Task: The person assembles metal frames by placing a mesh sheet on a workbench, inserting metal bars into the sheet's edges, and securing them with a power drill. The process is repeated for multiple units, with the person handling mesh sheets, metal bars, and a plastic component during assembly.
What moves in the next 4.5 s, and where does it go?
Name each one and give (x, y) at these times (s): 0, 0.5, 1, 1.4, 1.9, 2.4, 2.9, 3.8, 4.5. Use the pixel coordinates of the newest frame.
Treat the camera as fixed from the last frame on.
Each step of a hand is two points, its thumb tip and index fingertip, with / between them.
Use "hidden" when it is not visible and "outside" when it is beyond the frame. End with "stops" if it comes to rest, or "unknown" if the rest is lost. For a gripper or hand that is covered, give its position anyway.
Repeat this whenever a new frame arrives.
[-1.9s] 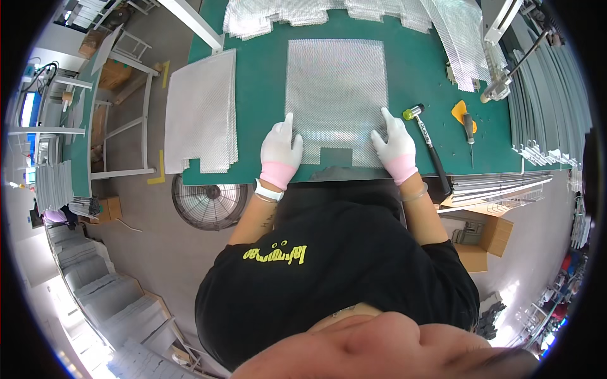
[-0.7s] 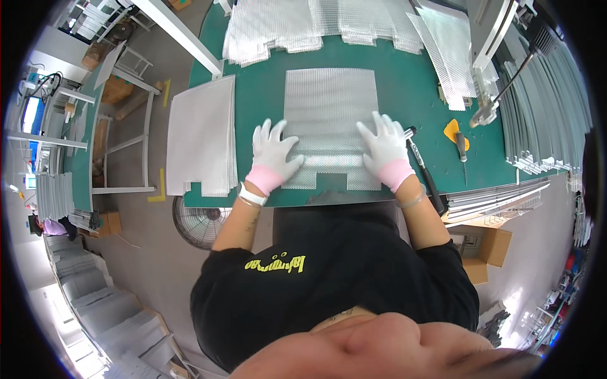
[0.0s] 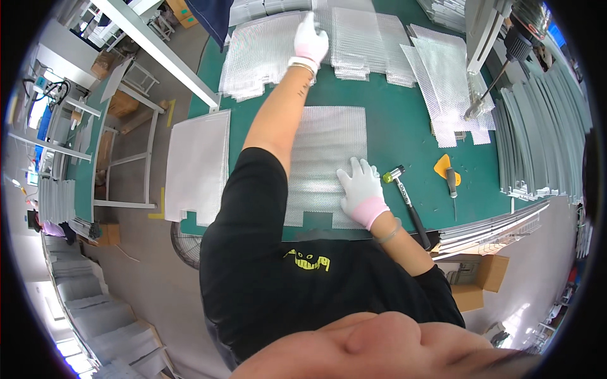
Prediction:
notched metal mesh sheet: (270, 49) (339, 95) (318, 150) (320, 165) (321, 166) (321, 166) (320, 168) hidden hidden
notched metal mesh sheet: hidden hidden hidden hidden hidden hidden (268, 56) (298, 175) (313, 177)
left hand: (325, 31)/(311, 14) (268, 96)/(268, 72) (287, 196)/(263, 169) (294, 195)/(277, 166) (295, 192)/(279, 167) (292, 190)/(278, 166) (293, 190)/(284, 165) (279, 188)/(274, 171) (291, 183)/(277, 156)
right hand: (349, 194)/(342, 170) (353, 190)/(344, 166) (361, 200)/(389, 163) (356, 195)/(378, 163) (353, 197)/(366, 172) (357, 195)/(367, 175) (309, 78)/(305, 65) (378, 222)/(366, 216) (370, 223)/(361, 215)

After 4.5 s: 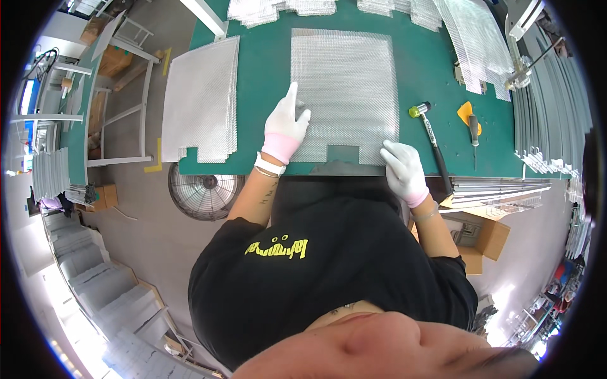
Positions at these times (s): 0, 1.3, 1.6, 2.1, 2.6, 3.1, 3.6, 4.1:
stack of notched metal mesh sheets: (343, 97) (357, 91) (357, 91) (357, 91) (357, 91) (357, 91) (348, 91) (348, 91)
notched metal mesh sheet: (344, 95) (358, 90) (358, 90) (358, 90) (358, 90) hidden hidden hidden
coarse notched metal mesh sheet: hidden (478, 38) (475, 37) (468, 35) (419, 35) (350, 76) (347, 89) (348, 91)
left hand: (308, 112)/(293, 83) (314, 98)/(307, 70) (327, 116)/(317, 86) (428, 108)/(431, 86) (423, 73)/(422, 51) (320, 118)/(287, 79) (322, 122)/(299, 86) (322, 122)/(300, 86)
right hand: (393, 162)/(386, 150) (462, 68)/(486, 67) (458, 72)/(481, 66) (475, 49)/(486, 42) (420, 130)/(441, 105) (400, 137)/(413, 104) (389, 135)/(397, 111) (387, 134)/(395, 114)

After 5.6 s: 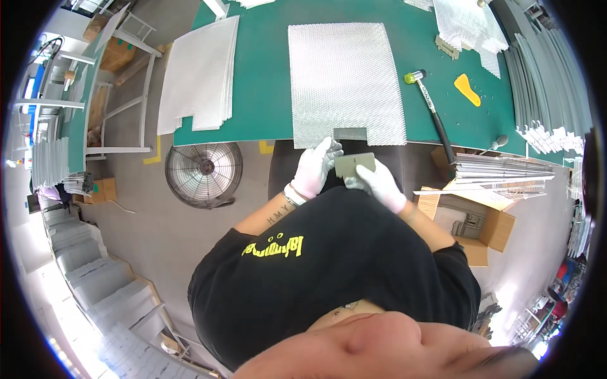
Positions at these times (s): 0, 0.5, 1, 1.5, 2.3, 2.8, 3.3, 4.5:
stack of notched metal mesh sheets: (346, 83) (346, 84) (340, 86) (342, 85) (342, 86) (343, 86) (345, 84) (352, 107)
grey-green plastic latch: (355, 165) (352, 150) (343, 155) (344, 151) (343, 154) (346, 150) (355, 147) (381, 167)
left hand: (326, 140)/(336, 144) (328, 145)/(336, 144) (336, 149)/(342, 153) (335, 148)/(344, 149) (336, 150)/(342, 153) (333, 146)/(345, 147) (365, 119)/(376, 92) (384, 151)/(393, 127)
right hand: (357, 166)/(350, 160) (355, 152)/(348, 147) (371, 142)/(362, 146) (371, 141)/(363, 147) (363, 144)/(357, 146) (370, 144)/(359, 142) (365, 143)/(348, 148) (395, 145)/(386, 141)

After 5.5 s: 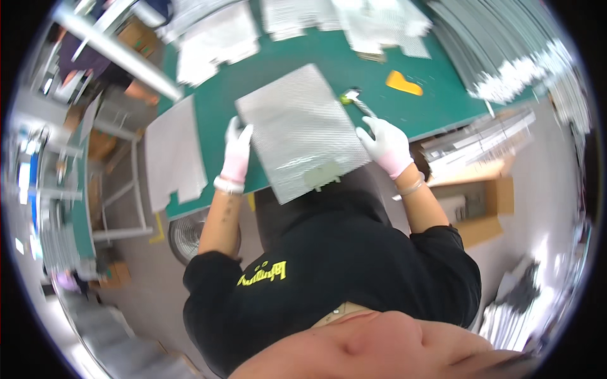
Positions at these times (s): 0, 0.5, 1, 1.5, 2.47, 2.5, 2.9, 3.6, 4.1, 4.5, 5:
stack of notched metal mesh sheets: (302, 131) (308, 124) (302, 125) (291, 112) (282, 99) (282, 99) (282, 99) (278, 113) (268, 91) (276, 87) (278, 84)
grey-green plastic latch: (322, 174) (331, 176) (320, 172) (303, 158) (287, 136) (287, 136) (287, 136) (278, 155) (274, 128) (284, 125) (286, 121)
long metal frame bar: hidden hidden hidden hidden (390, 154) (369, 153) (337, 219) (343, 178) (352, 180) (361, 183) (364, 183)
grey-handled awl: (441, 155) (442, 156) (468, 118) (433, 79) stops
left hand: (251, 135)/(241, 120) (326, 194)/(326, 160) (309, 192)/(306, 163) (286, 172)/(289, 153) (301, 173)/(317, 161) (258, 171)/(278, 153) (167, 196)/(200, 183) (302, 180)/(315, 178) (314, 112)/(328, 105) (327, 109)/(336, 103) (330, 108)/(334, 98)
right hand: (363, 131)/(369, 123) (444, 156)/(445, 146) (462, 122)/(467, 110) (458, 113)/(464, 105) (423, 159)/(415, 160) (447, 155)/(438, 155) (517, 127)/(511, 133) (312, 115)/(311, 124) (339, 133)/(337, 113) (345, 137)/(342, 119) (347, 137)/(346, 121)

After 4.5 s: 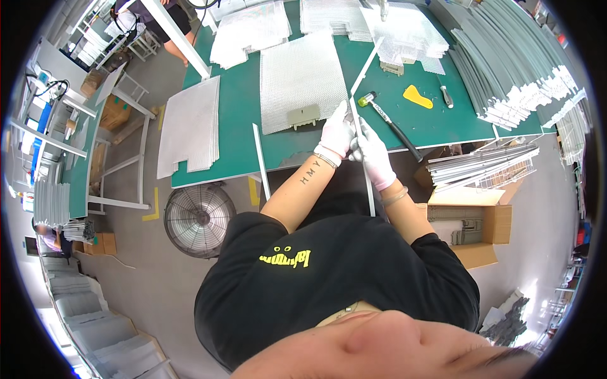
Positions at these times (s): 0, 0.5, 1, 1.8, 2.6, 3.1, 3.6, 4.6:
stack of notched metal mesh sheets: (303, 81) (304, 79) (305, 79) (305, 80) (290, 91) (300, 54) (252, 62) outside
grey-green plastic latch: (303, 116) (306, 114) (307, 114) (308, 114) (300, 120) (313, 110) (275, 138) (302, 51)
long metal frame bar: (368, 182) (370, 182) (370, 182) (370, 186) (368, 175) (377, 173) (348, 186) (303, 119)
left hand: (345, 110)/(354, 107) (348, 109)/(353, 102) (352, 110)/(357, 105) (359, 117)/(359, 106) (252, 122)/(259, 108) (260, 118)/(242, 97) (217, 164)/(196, 139) (226, 67)/(220, 54)
right hand: (359, 135)/(358, 120) (360, 135)/(361, 122) (361, 136)/(362, 122) (362, 139)/(362, 123) (343, 108)/(340, 106) (370, 100)/(362, 91) (339, 109)/(343, 114) (374, 46)/(388, 61)

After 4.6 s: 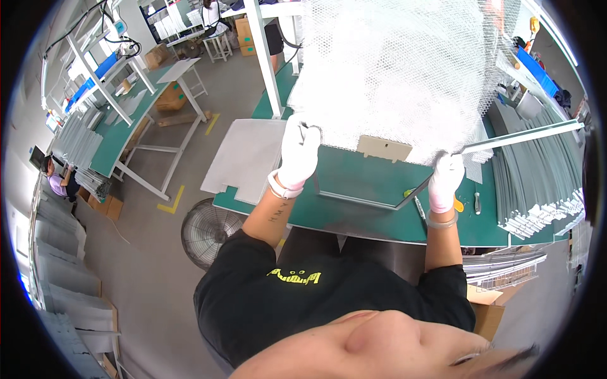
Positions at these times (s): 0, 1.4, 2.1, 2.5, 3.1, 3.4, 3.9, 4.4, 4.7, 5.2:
stack of notched metal mesh sheets: (398, 68) (402, 88) (397, 92) (389, 102) (385, 131) (372, 164) (372, 162) (362, 251) (361, 254) (368, 161)
grey-green plastic latch: (384, 148) (382, 157) (381, 157) (375, 164) (369, 178) (361, 194) (365, 196) (368, 198) (369, 201) hidden
long metal frame bar: (360, 201) (365, 194) (363, 190) (362, 194) (364, 189) (403, 197) (387, 175) (381, 193) (381, 195) (386, 183)
left hand: (312, 129)/(311, 116) (326, 130)/(326, 120) (328, 136)/(329, 119) (330, 151)/(330, 137) (325, 135)/(327, 130) (327, 166)/(327, 155) (312, 158)/(315, 140) (340, 231)/(355, 214) (352, 223)/(359, 209) (269, 156)/(320, 141)
right hand: (435, 152)/(442, 169) (439, 161)/(444, 171) (435, 162)/(439, 164) (425, 166)/(428, 157) (439, 154)/(443, 161) (417, 180)/(420, 171) (451, 162)/(447, 161) (432, 268)/(437, 264) (431, 280)/(442, 269) (412, 177)/(419, 172)

